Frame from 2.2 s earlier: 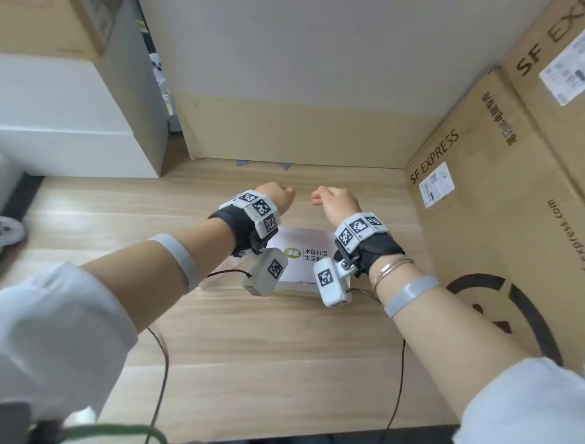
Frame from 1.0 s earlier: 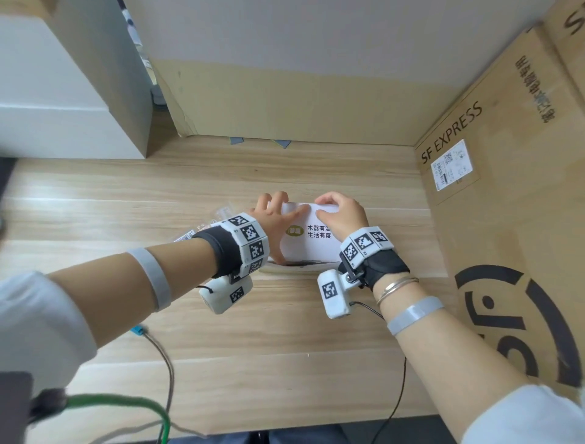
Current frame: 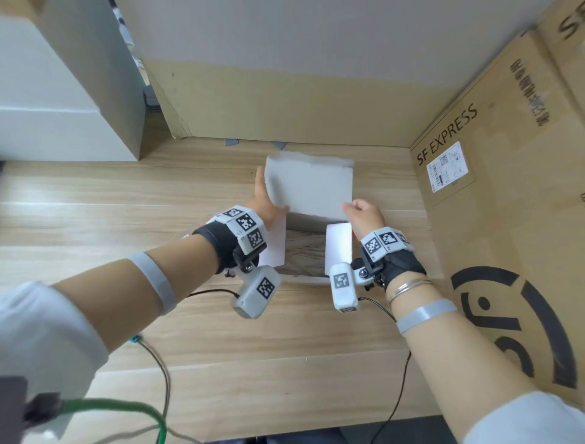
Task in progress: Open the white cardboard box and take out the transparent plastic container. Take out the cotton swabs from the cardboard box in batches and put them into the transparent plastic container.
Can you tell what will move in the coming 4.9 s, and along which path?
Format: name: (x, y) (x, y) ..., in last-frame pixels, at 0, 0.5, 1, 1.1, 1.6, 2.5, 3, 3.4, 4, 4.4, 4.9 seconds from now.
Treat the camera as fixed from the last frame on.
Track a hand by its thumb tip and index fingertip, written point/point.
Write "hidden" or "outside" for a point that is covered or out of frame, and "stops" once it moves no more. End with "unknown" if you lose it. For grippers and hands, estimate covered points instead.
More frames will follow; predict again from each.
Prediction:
white cardboard box: (307, 233) (304, 239) (302, 244) (302, 244) (307, 246) (320, 244) (320, 244) (320, 244) (320, 244) (320, 244) (313, 242)
transparent plastic container: (195, 247) (195, 247) (195, 247) (195, 247) (195, 247) (195, 247) (174, 226) (178, 228) (192, 244) (202, 247) (202, 247)
left hand: (290, 204)/(259, 169) (288, 225)/(277, 185) (258, 214)/(253, 191) (251, 219)/(249, 193) (264, 237)/(262, 197) (207, 212)/(208, 197) (190, 208)/(182, 192) (179, 188)/(185, 186) (185, 206)/(186, 218) (216, 204)/(214, 192) (289, 238)/(275, 205)
right hand: (346, 204)/(343, 215) (324, 242)/(344, 191) (354, 230)/(349, 206) (364, 229)/(361, 203) (359, 241)/(346, 225) (235, 231)/(237, 220) (218, 230)/(229, 217) (217, 205)/(221, 208) (225, 215)/(226, 233) (271, 209)/(261, 230) (316, 231)/(305, 243)

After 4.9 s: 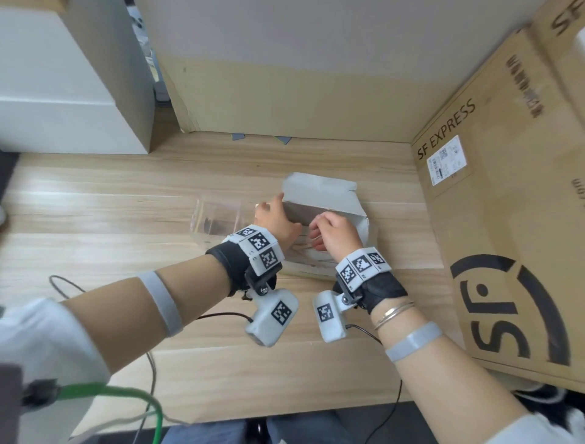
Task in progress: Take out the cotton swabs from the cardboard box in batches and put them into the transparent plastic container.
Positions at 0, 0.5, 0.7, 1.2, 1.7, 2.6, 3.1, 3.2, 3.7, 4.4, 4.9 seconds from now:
white cardboard box: (318, 229) (329, 232) (332, 225) (327, 232) (324, 236) (322, 226) (298, 231) (292, 220) stops
bundle of paper-wrapped cotton swabs: hidden hidden hidden hidden hidden (300, 229) (302, 198) (298, 195) (242, 164) (226, 200) (218, 224)
left hand: (295, 224)/(281, 194) (283, 229)/(268, 197) (281, 228)/(279, 219) (275, 240)/(273, 230) (273, 241)/(270, 231) (264, 241)/(266, 209) (264, 214)/(263, 189) (255, 201)/(258, 172) (198, 194)/(205, 188) (193, 192)/(205, 191) (197, 193)/(209, 184)
right hand: (321, 218)/(310, 229) (319, 226)/(312, 219) (318, 233)/(318, 232) (314, 253)/(310, 236) (314, 272)/(305, 255) (304, 245)/(306, 236) (282, 204)/(292, 210) (275, 194)/(287, 209) (221, 143)/(222, 160) (207, 205)/(210, 199) (221, 206)/(221, 217)

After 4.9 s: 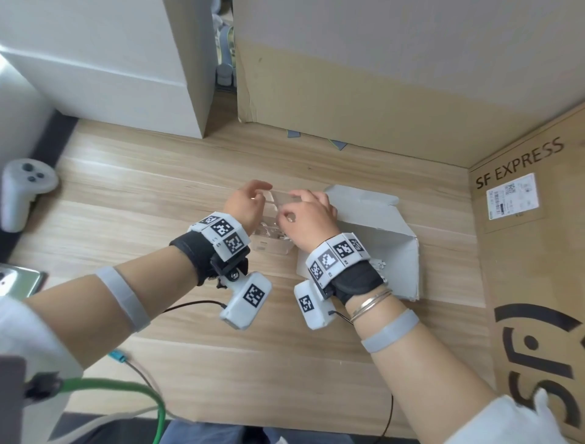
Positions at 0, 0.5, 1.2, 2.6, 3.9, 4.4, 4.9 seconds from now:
white cardboard box: (375, 247) (375, 247) (382, 254) (399, 253) (384, 251) (372, 240) (372, 240)
transparent plastic container: (272, 229) (265, 215) (265, 215) (265, 215) (265, 215) (265, 215) (274, 228)
bundle of paper-wrapped cotton swabs: hidden hidden hidden hidden (380, 225) (365, 188) (317, 160)
left hand: (257, 193)/(269, 184) (308, 197)/(325, 181) (325, 248)/(318, 201) (323, 251)/(334, 212) (327, 238)/(324, 207) (296, 194)/(309, 173) (250, 194)/(269, 181)
right hand: (281, 212)/(277, 222) (335, 197)/(327, 205) (358, 250)/(348, 256) (351, 273)/(347, 265) (358, 210)/(373, 234) (344, 167)/(355, 195) (292, 137)/(300, 165)

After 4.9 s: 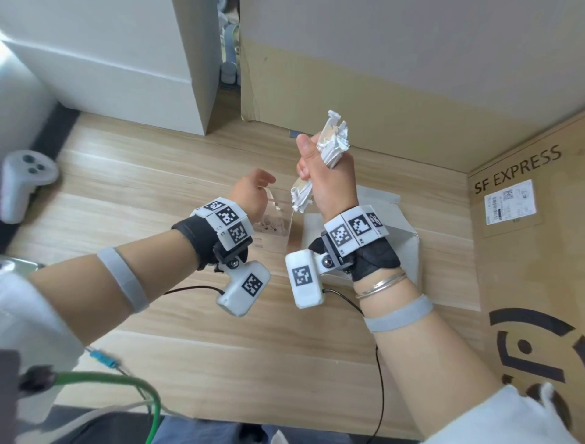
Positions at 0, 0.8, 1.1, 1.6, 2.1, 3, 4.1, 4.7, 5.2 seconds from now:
white cardboard box: (379, 236) (379, 236) (379, 236) (379, 236) (391, 249) (399, 249) (391, 252) (392, 245) (380, 243)
transparent plastic container: (274, 227) (277, 226) (277, 228) (266, 212) stops
bundle of paper-wrapped cotton swabs: (322, 160) (295, 205) (291, 211) hidden hidden hidden hidden hidden hidden
bundle of paper-wrapped cotton swabs: hidden hidden hidden hidden hidden hidden (336, 265) (348, 249) (355, 228)
left hand: (252, 192)/(271, 179) (264, 185)/(277, 185) (265, 187)/(278, 186) (305, 186)/(322, 173) (341, 244)/(336, 202) (325, 242)/(333, 207) (321, 245)/(332, 210) (329, 232)/(324, 213) (324, 242)/(323, 216)
right hand: (297, 136)/(305, 165) (275, 204)/(277, 206) (272, 214)/(273, 208) (314, 213)/(316, 199) (356, 238)/(351, 236) (353, 259)/(357, 250) (346, 273)/(345, 266) (351, 260)/(350, 256) (351, 245)/(345, 238)

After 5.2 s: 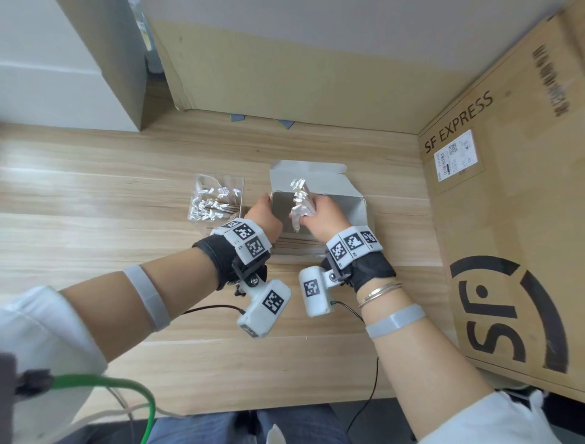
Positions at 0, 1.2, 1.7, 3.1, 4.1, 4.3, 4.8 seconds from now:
white cardboard box: (320, 212) (310, 212) (310, 212) (310, 212) (333, 214) stops
transparent plastic container: (217, 202) (229, 214) (227, 217) (213, 202) stops
bundle of paper-wrapped cotton swabs: (301, 202) (224, 160) (224, 193) hidden hidden hidden hidden
left hand: (271, 221)/(269, 196) (207, 184)/(214, 173) (205, 177)/(215, 175) (285, 188)/(287, 166) (275, 225)/(279, 183) (275, 225)/(275, 185) (274, 225)/(274, 184)
right hand: (298, 219)/(293, 214) (200, 166)/(209, 162) (220, 208)/(213, 195) (291, 186)/(287, 191) (310, 224)/(315, 228) (307, 232)/(312, 226) (305, 247)/(308, 235)

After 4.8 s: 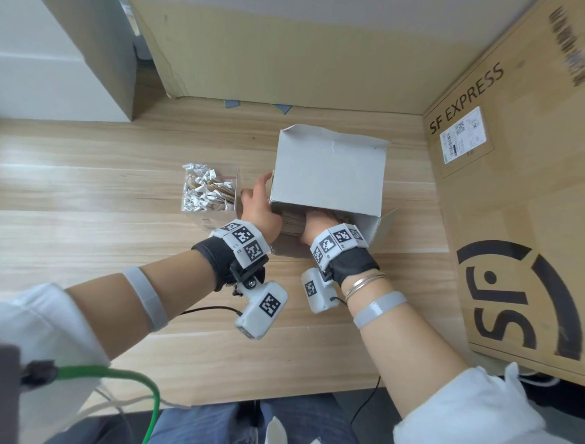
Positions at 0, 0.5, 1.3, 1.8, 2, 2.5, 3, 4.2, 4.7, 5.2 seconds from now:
white cardboard box: (326, 200) (326, 200) (327, 201) (300, 198) stops
transparent plastic container: (210, 195) (210, 195) (210, 195) (210, 195) (210, 195) (226, 207) (222, 207) (224, 205) stops
bundle of paper-wrapped cotton swabs: (293, 222) (292, 227) (295, 202) (292, 160) (283, 145) (222, 115) (220, 165) (213, 182) stops
single paper-wrapped cotton swab: hidden hidden hidden hidden hidden hidden hidden (210, 145) (232, 149) (218, 156)
left hand: (271, 214)/(269, 171) (270, 213)/(267, 169) (264, 215)/(262, 168) (261, 186)/(263, 147) (237, 168)/(246, 136) (207, 177)/(213, 153) (201, 166)/(212, 155) (194, 151)/(211, 160) (198, 155)/(213, 159) (198, 158)/(211, 166)
right hand: (304, 236)/(308, 223) (304, 233)/(305, 228) (298, 220)/(294, 221) (270, 175)/(283, 175) (254, 151)/(271, 161) (191, 108)/(208, 126) (206, 172)/(201, 158) (214, 112)/(214, 122) (221, 160)/(213, 156) (200, 154)/(208, 160)

